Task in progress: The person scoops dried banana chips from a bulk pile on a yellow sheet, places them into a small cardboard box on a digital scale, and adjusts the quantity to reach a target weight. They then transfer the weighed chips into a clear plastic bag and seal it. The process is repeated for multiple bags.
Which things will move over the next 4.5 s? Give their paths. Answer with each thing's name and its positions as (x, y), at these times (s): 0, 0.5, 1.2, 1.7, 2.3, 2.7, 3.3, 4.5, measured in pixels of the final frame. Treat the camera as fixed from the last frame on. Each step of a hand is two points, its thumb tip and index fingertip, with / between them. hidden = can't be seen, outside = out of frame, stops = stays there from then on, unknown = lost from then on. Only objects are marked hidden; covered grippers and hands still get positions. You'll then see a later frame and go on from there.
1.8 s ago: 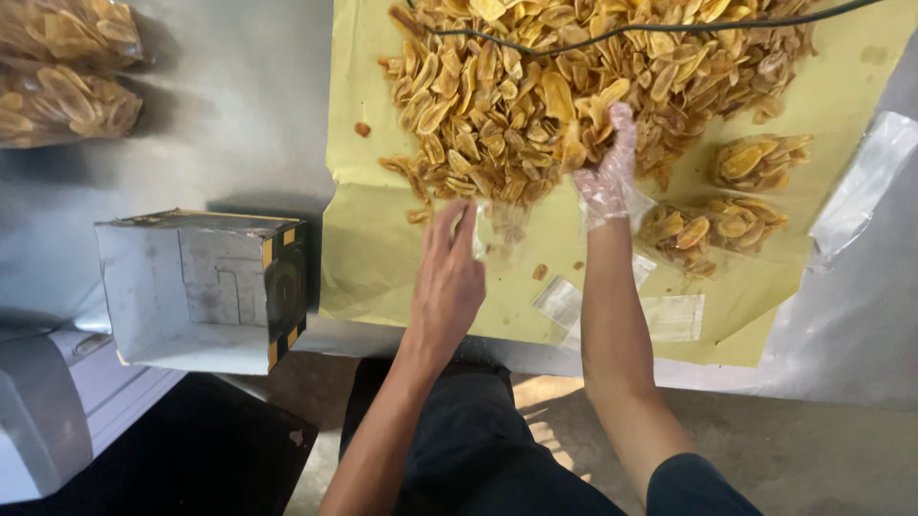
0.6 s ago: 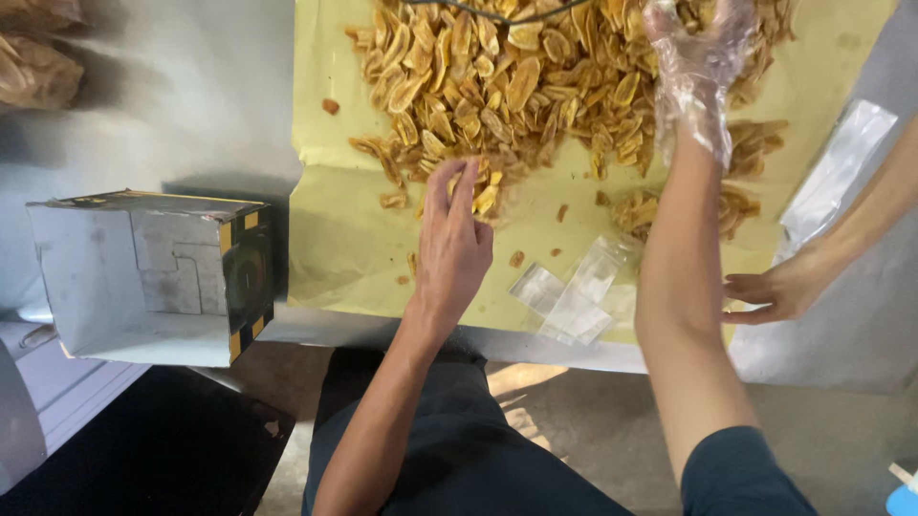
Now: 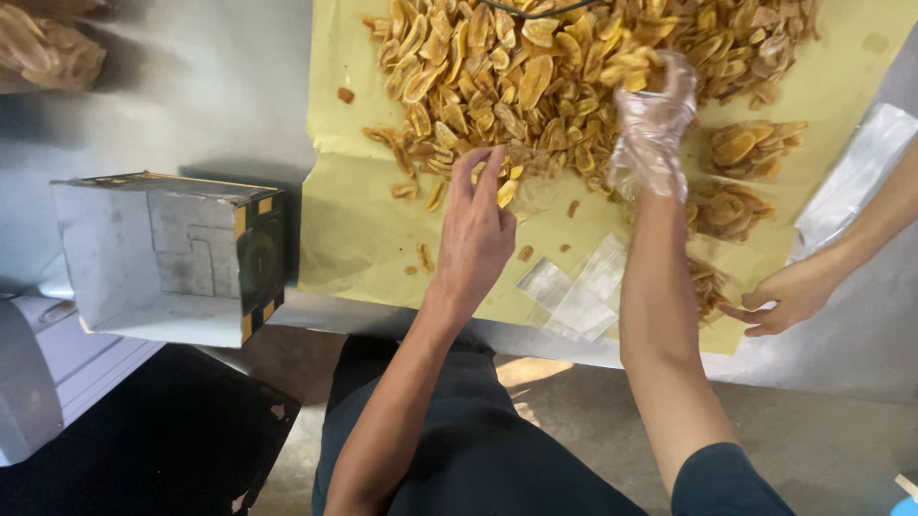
clear bag of banana chips: (509, 183) (541, 175) (546, 188) (550, 221) (494, 266) (112, 342) (153, 264) (374, 241)
handful of banana chips: (631, 64) (646, 162) (565, 171) hidden hidden hidden hidden hidden
left hand: (495, 215)/(497, 150) (524, 218)/(528, 151) (526, 223)/(525, 159) (523, 258)/(536, 194) (463, 298)/(472, 228) (127, 383)/(44, 323) (158, 286)/(120, 263) (353, 241)/(363, 211)
right hand: (618, 92)/(662, 47) (625, 188)/(691, 154) (554, 211)/(583, 182) (585, 248)/(600, 240) (562, 279)/(573, 263) (527, 308)/(535, 301) (438, 335)/(449, 332) (493, 369)/(503, 365)

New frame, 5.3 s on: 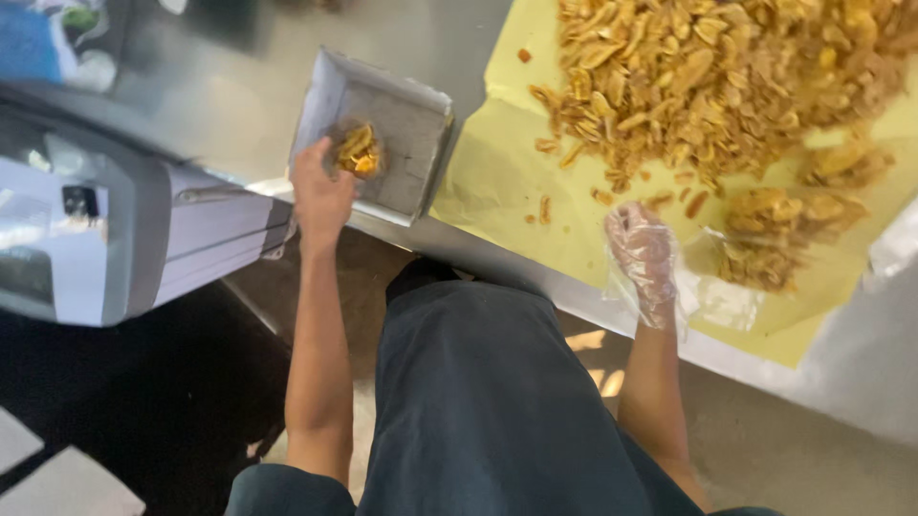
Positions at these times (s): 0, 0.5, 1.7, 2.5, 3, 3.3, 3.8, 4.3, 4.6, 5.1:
clear bag of banana chips: (359, 149) (356, 183) (320, 171) (292, 152) (291, 154) (291, 154) (291, 154) (344, 162) (349, 108) outside
left hand: (341, 164)/(323, 129) (340, 276)/(324, 264) (306, 183)/(296, 158) (285, 170)/(275, 139) (238, 228)/(227, 208) (236, 220)/(225, 200) (279, 187)/(270, 163) (346, 169)/(342, 162) (328, 103)/(317, 97) outside
right hand: (613, 216)/(621, 214) (609, 146)/(661, 87) (399, 152)/(412, 141) (381, 158)/(356, 141) (584, 151)/(604, 126) (595, 140)/(594, 134) (512, 124)/(520, 116) (567, 178)/(592, 166) (593, 302)/(616, 302) (592, 343)/(614, 347)

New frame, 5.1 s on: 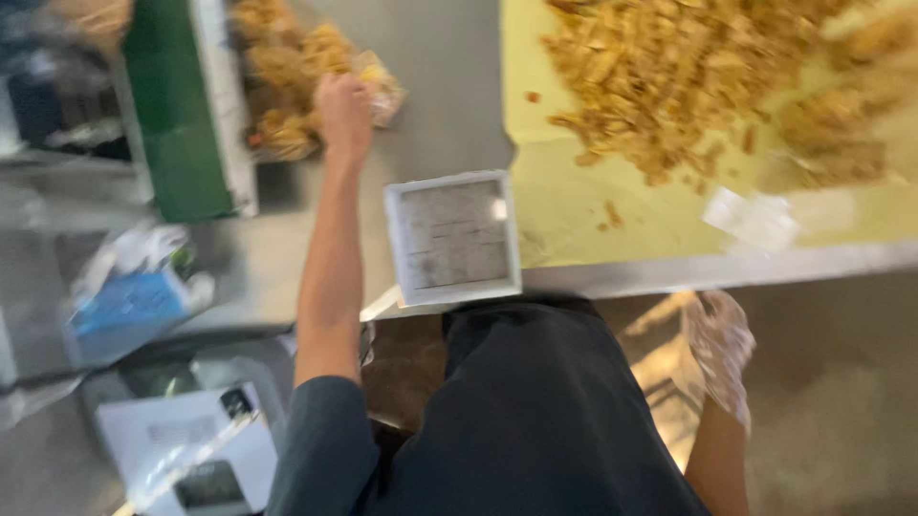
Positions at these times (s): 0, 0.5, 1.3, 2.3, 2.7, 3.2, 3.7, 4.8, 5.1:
clear bag of banana chips: (839, 163) (839, 163) (539, 224) (406, 267) (409, 264) (458, 235) hidden (434, 239) (435, 241)
left hand: (367, 91)/(358, 94) (383, 143)/(372, 122) (435, 243)/(417, 221) (339, 308)/(318, 295) (347, 301)/(334, 292) (430, 227)/(405, 204) (426, 234)/(401, 216) (423, 235)/(401, 223) (412, 238)/(396, 228)
right hand: (687, 302)/(707, 296) (836, 207)/(901, 191) (610, 229)/(600, 231) (425, 253)/(406, 250) (442, 229)/(429, 233) (461, 214)/(463, 213) (451, 226)/(451, 218) (441, 246)/(437, 229) (444, 229)/(439, 213)

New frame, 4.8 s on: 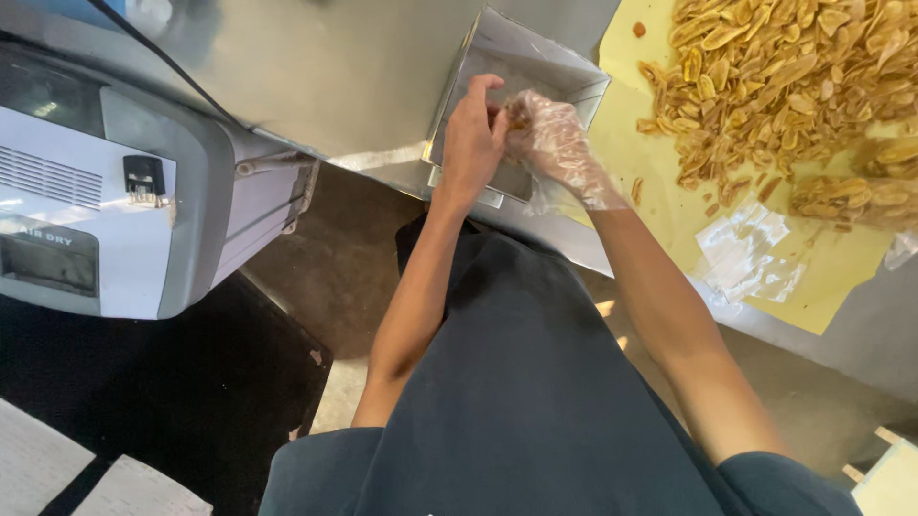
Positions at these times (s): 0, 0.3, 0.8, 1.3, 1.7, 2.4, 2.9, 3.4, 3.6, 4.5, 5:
clear bag of banana chips: (514, 123) (523, 124) (524, 122) (524, 122) (541, 121) hidden hidden (529, 121) (526, 117) (526, 117) (517, 106)
small handful of banana chips: hidden (550, 107) (771, 76) hidden hidden hidden hidden hidden hidden hidden hidden
left hand: (506, 111)/(496, 81) (498, 105)/(489, 82) (402, 114)/(390, 92) (420, 103)/(411, 81) (540, 106)/(519, 69) (504, 105)/(509, 71) (511, 104)/(519, 73) (525, 101)/(518, 72) (497, 89)/(485, 62) (491, 91)/(480, 71) (508, 108)/(503, 69)
right hand: (508, 138)/(515, 118) (538, 119)/(546, 97) (772, 97)/(787, 83) (718, 95)/(707, 98) (550, 103)/(542, 97) (512, 127)/(513, 121) (516, 123)/(508, 112) (531, 124)/(535, 108) (575, 118)/(579, 105) (655, 96)/(673, 67) (522, 116)/(517, 103)

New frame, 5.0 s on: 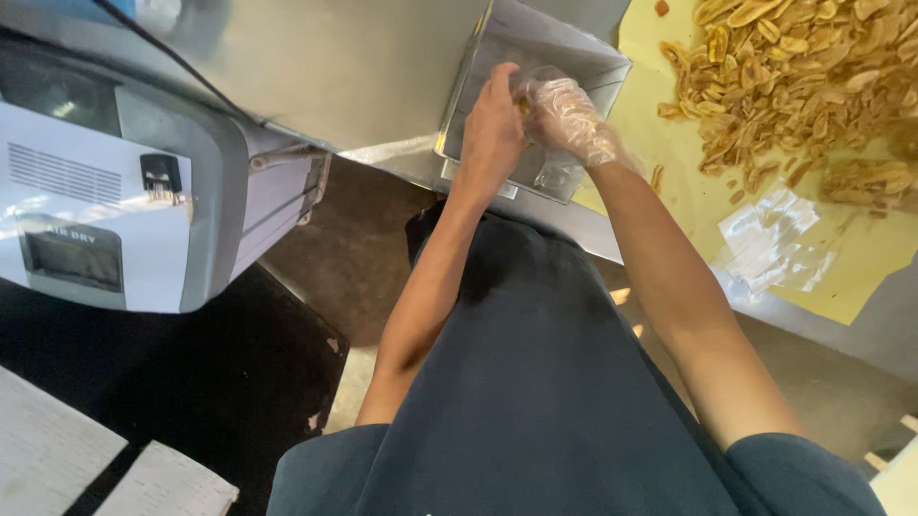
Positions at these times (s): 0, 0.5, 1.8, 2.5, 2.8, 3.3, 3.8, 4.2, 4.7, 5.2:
clear bag of banana chips: (526, 105) (525, 118) (526, 124) (506, 125) (513, 127) (515, 122) (534, 127) stops
left hand: (517, 108)/(511, 68) (510, 100)/(503, 69) (436, 110)/(430, 88) (494, 122)/(492, 81) (500, 117)/(498, 81) (507, 114)/(507, 82) (435, 99)/(421, 77) (416, 101)/(404, 82) (422, 100)/(412, 81) (427, 108)/(420, 88)
right hand: (532, 113)/(527, 100) (532, 120)/(543, 101) (742, 91)/(742, 78) (506, 120)/(503, 109) (518, 119)/(515, 106) (512, 128)/(513, 118) (667, 90)/(674, 94) (837, 106)/(837, 103) (836, 104)/(849, 92) (795, 105)/(789, 101)

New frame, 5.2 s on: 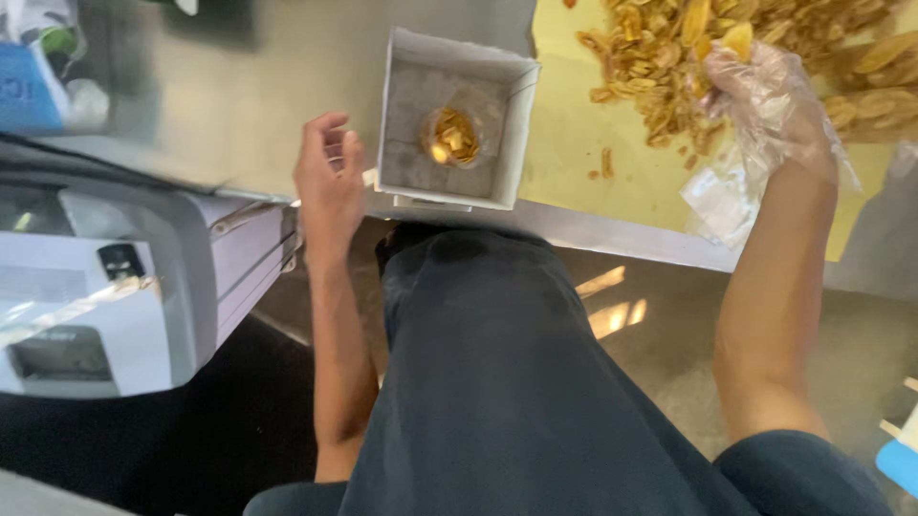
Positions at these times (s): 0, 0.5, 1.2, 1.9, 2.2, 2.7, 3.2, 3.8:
pinch of banana chips: (733, 42) (497, 101) (520, 110) (545, 120) (507, 113) (494, 120) (548, 142) (599, 163)
left hand: (350, 136)/(340, 118) (377, 133)/(367, 115) (367, 130)/(358, 113) (381, 127)/(373, 111) (412, 129)/(401, 109) (496, 126)/(489, 115) (434, 99)/(429, 100) (405, 128)/(389, 149)
right hand: (702, 54)/(698, 51) (491, 107)/(494, 102) (609, 83)/(592, 123) (565, 115)/(561, 122) (523, 109)/(526, 123) (504, 133)/(503, 118) (609, 114)/(604, 112) (608, 171)/(607, 177)

